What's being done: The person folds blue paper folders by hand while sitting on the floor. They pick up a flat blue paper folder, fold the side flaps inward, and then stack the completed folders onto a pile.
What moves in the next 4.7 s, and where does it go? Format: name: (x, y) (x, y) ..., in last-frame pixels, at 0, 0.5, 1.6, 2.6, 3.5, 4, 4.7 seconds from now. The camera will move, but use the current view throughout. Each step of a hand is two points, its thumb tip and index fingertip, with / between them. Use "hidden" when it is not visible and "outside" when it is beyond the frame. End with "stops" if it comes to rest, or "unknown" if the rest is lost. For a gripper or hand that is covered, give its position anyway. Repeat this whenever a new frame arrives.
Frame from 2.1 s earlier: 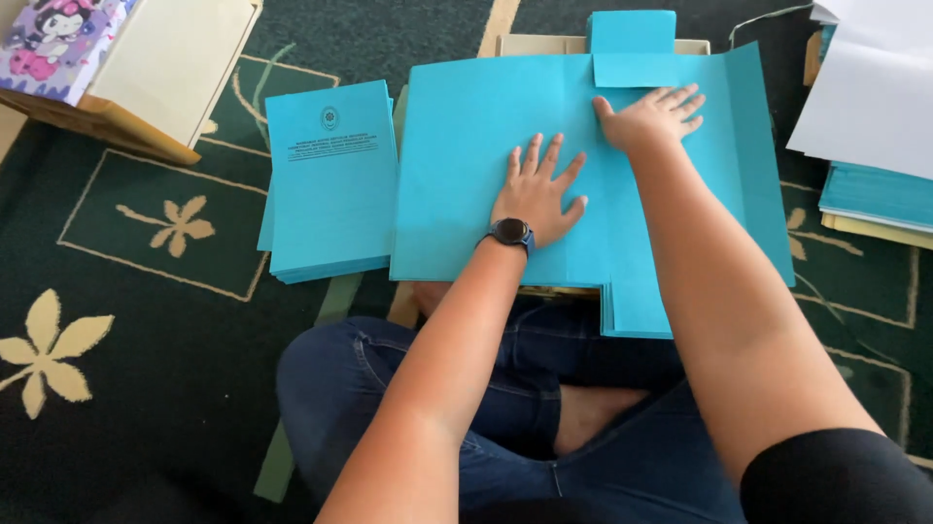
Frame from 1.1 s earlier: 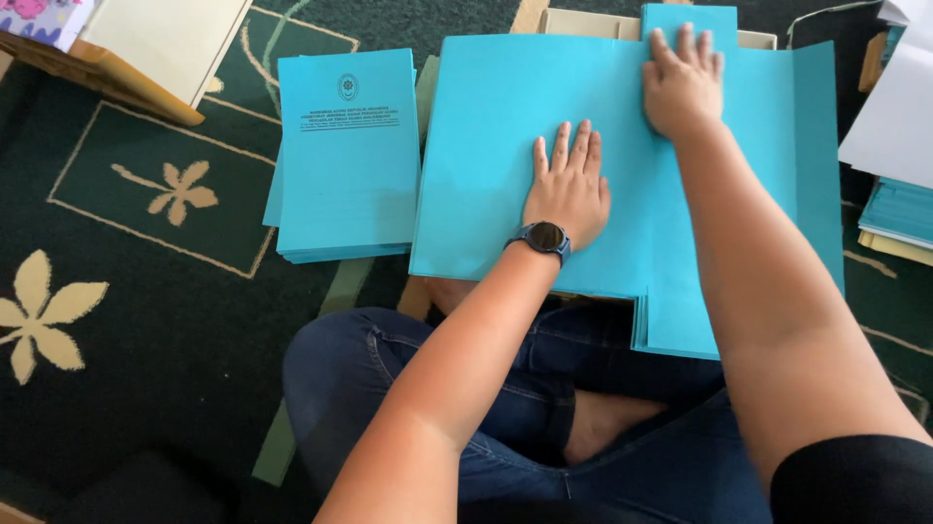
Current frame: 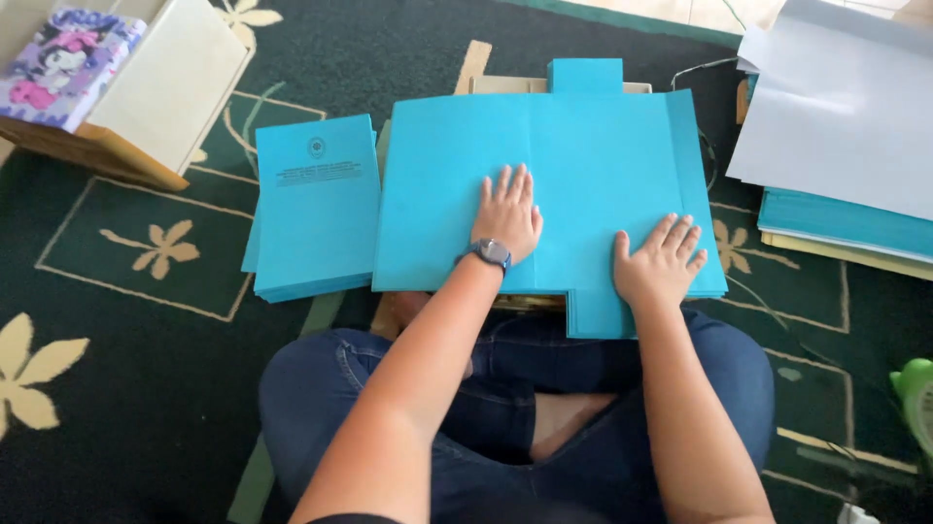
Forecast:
blue paper folder: (542, 192) (550, 193) (494, 192) stops
blue paper folder: (316, 201) (316, 201) (316, 201) (314, 192) (299, 194) (224, 192) (624, 151)
left hand: (535, 212)/(529, 180) (546, 161)/(533, 127) (493, 277)/(482, 284) (263, 264)/(264, 266) (246, 263)/(241, 261) (146, 272)/(147, 254) (497, 220)/(499, 199)
right hand: (618, 236)/(671, 221) (617, 236)/(668, 217) (616, 240)/(667, 219) (339, 276)/(364, 240) (321, 269)/(350, 241) (300, 283)/(316, 236) (682, 229)/(706, 200)

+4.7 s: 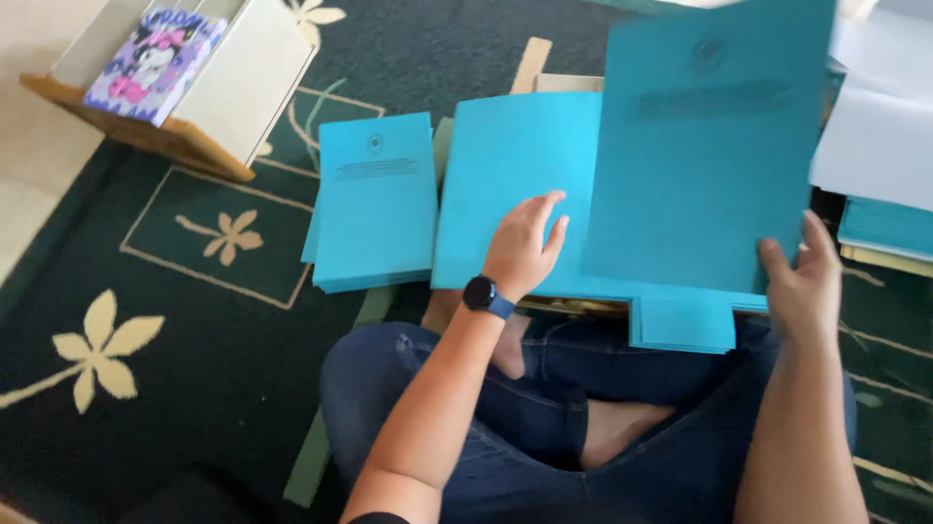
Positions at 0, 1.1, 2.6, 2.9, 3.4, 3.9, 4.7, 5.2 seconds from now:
blue paper folder: (700, 153) (700, 182) (620, 186) (625, 190) (634, 195) (624, 189) (613, 186) (615, 190)
left hand: (564, 223)/(565, 201) (612, 278)/(607, 231) (519, 193)/(514, 169) (612, 226)/(610, 196) (618, 233)/(613, 197) (623, 231)/(614, 193) stops
right hand: (763, 238)/(792, 207) (756, 250)/(783, 243) (596, 265)/(606, 222) (716, 247)/(712, 217) (747, 260)/(774, 235) (774, 243)/(760, 230) (724, 179)/(744, 153) (733, 196)/(751, 167)

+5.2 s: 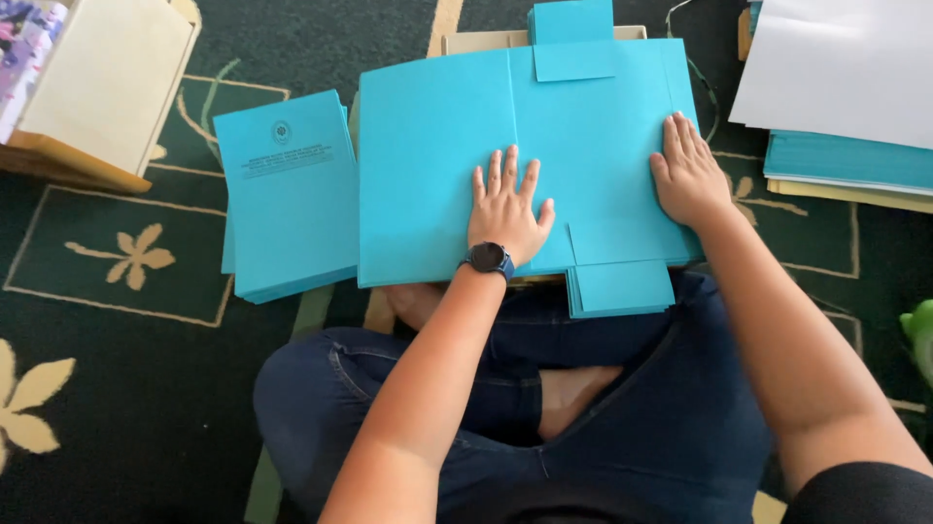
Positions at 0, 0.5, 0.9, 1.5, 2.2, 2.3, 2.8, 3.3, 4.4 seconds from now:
left hand: (550, 201)/(534, 160) (549, 201)/(534, 159) (548, 202)/(534, 163) (547, 206)/(534, 168) (553, 169)/(522, 132) (546, 142)/(520, 108) (537, 97)/(518, 60) (553, 221)/(548, 181) (552, 224)/(551, 184)
right hand: (653, 149)/(669, 115) (634, 73)/(650, 40) (654, 149)/(666, 113) (655, 167)/(668, 133) (651, 171)/(662, 135) (651, 172)/(662, 135) (656, 165)/(666, 129) (636, 194)/(655, 137) (561, 234)/(584, 194)

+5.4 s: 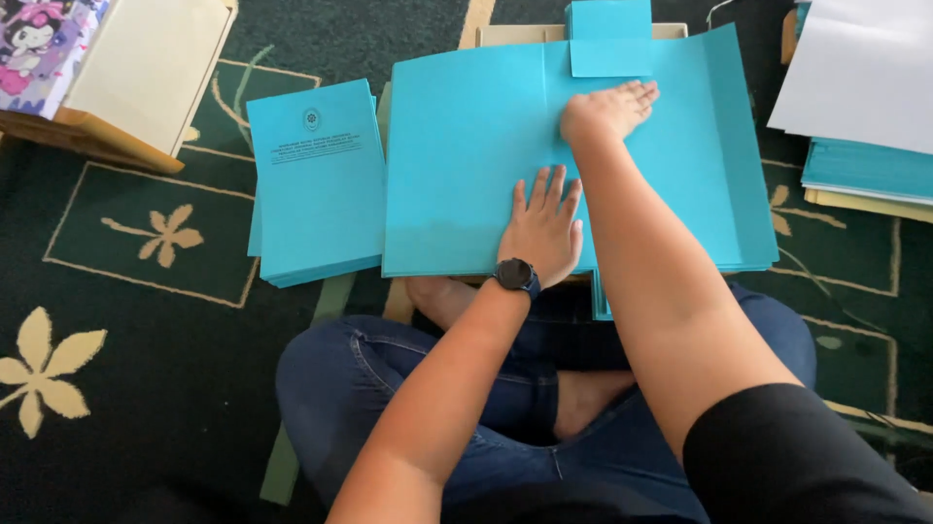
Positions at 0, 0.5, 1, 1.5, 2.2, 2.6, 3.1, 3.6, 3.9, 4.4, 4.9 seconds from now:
blue paper folder: (566, 160) (558, 153) (561, 148) (562, 158) (566, 161) (563, 150) (512, 163) stops
left hand: (578, 222)/(578, 180) (575, 220)/(575, 176) (572, 217)/(550, 166) (569, 217)/(547, 168) (563, 157)/(548, 118) (566, 76)/(550, 39) (553, 216)/(552, 175) (251, 255)/(253, 243) (260, 257)/(266, 252) (258, 259)/(269, 258) (259, 251)/(255, 253)
right hand: (599, 101)/(642, 85) (588, 67)/(595, 27) (570, 67)/(572, 31) (640, 106)/(684, 73) (645, 204)/(685, 171) (645, 195)/(686, 161) (642, 202)/(685, 170) (517, 230)/(533, 201) (328, 281)/(332, 252) (335, 270)/(351, 233) (338, 277)/(349, 243)

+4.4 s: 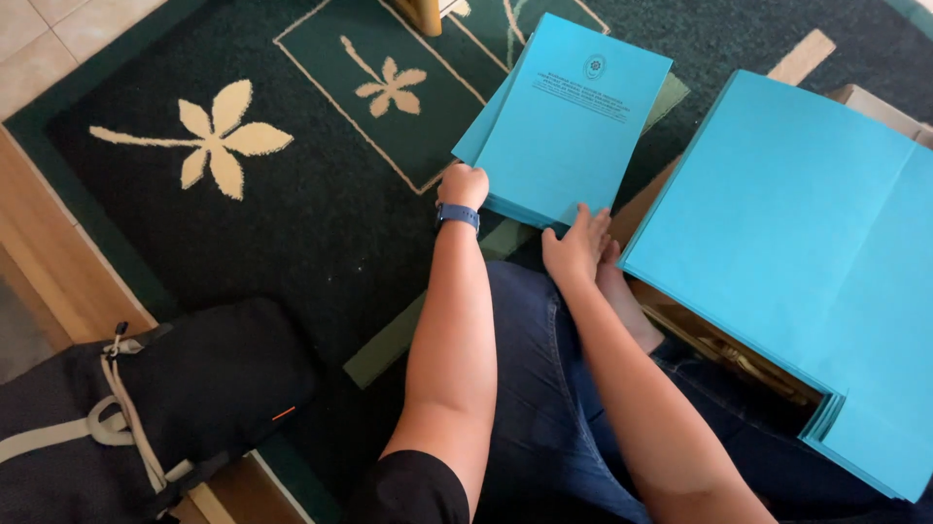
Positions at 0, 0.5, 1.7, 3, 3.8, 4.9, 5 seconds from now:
blue paper folder: (573, 124) (574, 125) outside outside outside (900, 283) (930, 292)
left hand: (476, 173)/(475, 176) (484, 167)/(473, 165) (876, 323)/(885, 288) (857, 344)/(865, 292) (832, 356)/(848, 291) (899, 258)/(906, 234) outside
right hand: (549, 232)/(583, 207) (548, 239)/(574, 215) outside outside outside (869, 356)/(844, 320) (862, 356)/(847, 323)

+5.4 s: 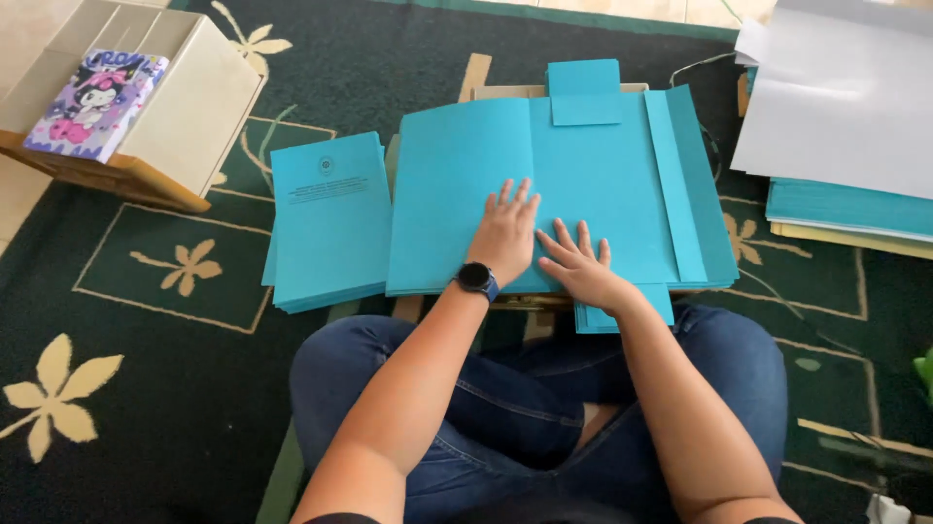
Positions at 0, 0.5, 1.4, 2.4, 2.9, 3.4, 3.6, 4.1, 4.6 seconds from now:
left hand: (528, 225)/(536, 196) (547, 243)/(548, 210) stops
right hand: (537, 263)/(537, 235) (611, 237)/(652, 214) (657, 221)/(665, 190) (647, 185)/(661, 156) (637, 138)/(650, 112) (662, 250)/(672, 216) (654, 216)/(667, 183) (641, 132)/(657, 109) (660, 252)/(636, 246)

